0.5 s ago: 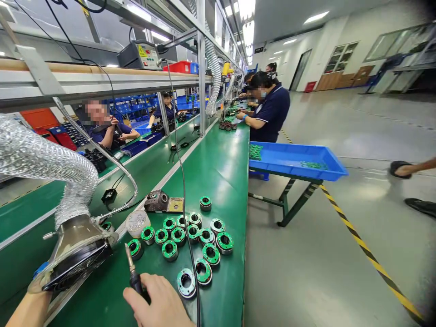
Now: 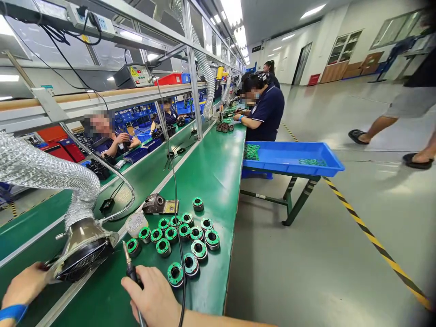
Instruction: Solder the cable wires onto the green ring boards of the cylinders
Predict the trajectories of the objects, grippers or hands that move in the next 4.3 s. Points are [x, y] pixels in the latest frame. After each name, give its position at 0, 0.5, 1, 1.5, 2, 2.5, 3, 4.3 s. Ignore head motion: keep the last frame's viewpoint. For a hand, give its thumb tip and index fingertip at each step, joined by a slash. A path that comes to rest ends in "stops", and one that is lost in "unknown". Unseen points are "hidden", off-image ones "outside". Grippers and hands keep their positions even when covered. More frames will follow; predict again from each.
soldering iron: [134, 282] [135, 304] outside outside outside outside outside outside
black driver box with cables: [107, 206] outside hidden hidden hidden hidden hidden outside
right hand: [132, 288]/[126, 280] [130, 309]/[120, 293] outside outside outside outside outside outside

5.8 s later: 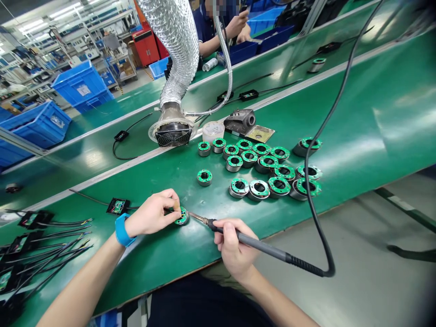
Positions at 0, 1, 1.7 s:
soldering iron: [253, 243] [242, 239] [247, 238]
right hand: [224, 222]/[212, 224] [215, 219]/[205, 223] [222, 218]/[211, 220]

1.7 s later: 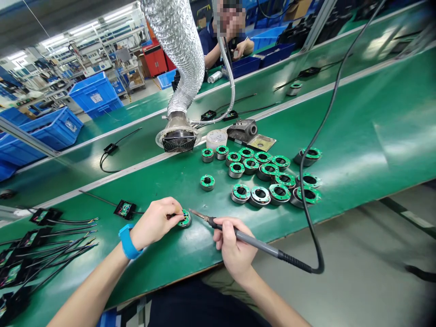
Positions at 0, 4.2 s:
soldering iron: [248, 240] [212, 205]
cylinder with green ring board: [184, 218] [88, 152]
black driver box with cables: [125, 210] [46, 188]
left hand: [183, 216]/[183, 222] outside
right hand: [224, 220]/[214, 222] [205, 201]/[202, 194]

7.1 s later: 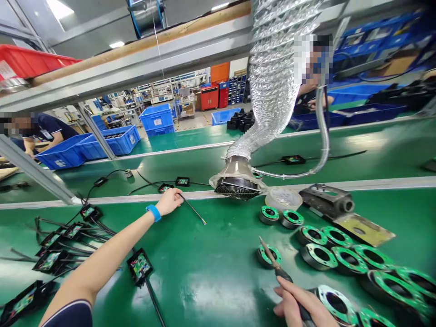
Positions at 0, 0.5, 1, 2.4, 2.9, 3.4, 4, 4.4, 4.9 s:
soldering iron: hidden hidden [295, 296] [310, 325] [310, 315] outside [248, 265] [232, 275] [273, 319]
cylinder with green ring board: hidden hidden hidden hidden [203, 179] [219, 264] [219, 264] [219, 264] [244, 286]
black driver box with cables: [166, 188] [172, 188] [167, 184] [133, 246] stops
black driver box with cables: [183, 182] [183, 182] [171, 177] [154, 240] stops
black driver box with cables: [293, 160] [293, 160] [293, 160] [293, 160] hidden hidden hidden [175, 181] [185, 312]
left hand: [182, 200]/[183, 195] [175, 199]/[180, 177] [175, 187]/[169, 180] [189, 207]/[187, 207] [209, 185]/[205, 180] [216, 233]/[212, 227] [193, 167]/[190, 168] [154, 153]/[153, 154] [231, 275]/[227, 270]

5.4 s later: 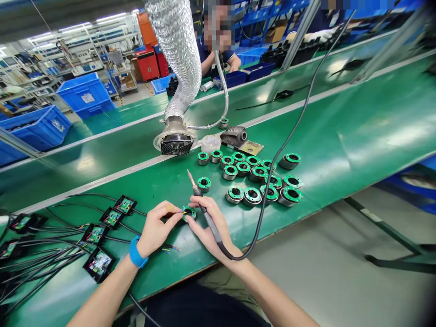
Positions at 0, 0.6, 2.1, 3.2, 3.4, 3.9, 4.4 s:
soldering iron: [209, 219] [208, 225] [246, 234] [252, 228] [250, 227] stops
black driver box with cables: [125, 204] [128, 202] [137, 196] [141, 195] [143, 194] [147, 193] [152, 192]
right hand: [189, 217]/[190, 200] [189, 217]/[188, 204] [222, 219]/[214, 224] [230, 213]/[220, 218] [229, 213]/[218, 217] [222, 212]/[214, 217] [222, 213]/[214, 215]

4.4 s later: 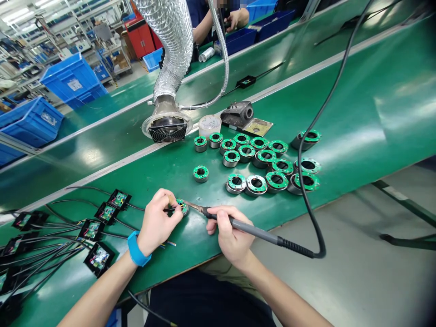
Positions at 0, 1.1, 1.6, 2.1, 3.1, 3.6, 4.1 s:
soldering iron: [245, 227] [246, 224] [244, 227] [244, 227] hidden hidden [217, 219]
cylinder with green ring board: [181, 208] [181, 208] [181, 208] [181, 208] [145, 192] [84, 158] [23, 155]
cylinder with green ring board: [142, 139] [142, 139] [142, 139] [142, 139] [142, 139] [142, 139] [93, 165]
black driver box with cables: [119, 200] [123, 199] [114, 198] [111, 195] [63, 201] [33, 180] outside
left hand: [179, 206]/[177, 213] [180, 206]/[182, 208] [179, 209]/[182, 209] [178, 209]/[181, 209] [156, 199]/[155, 186] [98, 158]/[93, 153] [132, 166]/[129, 167]

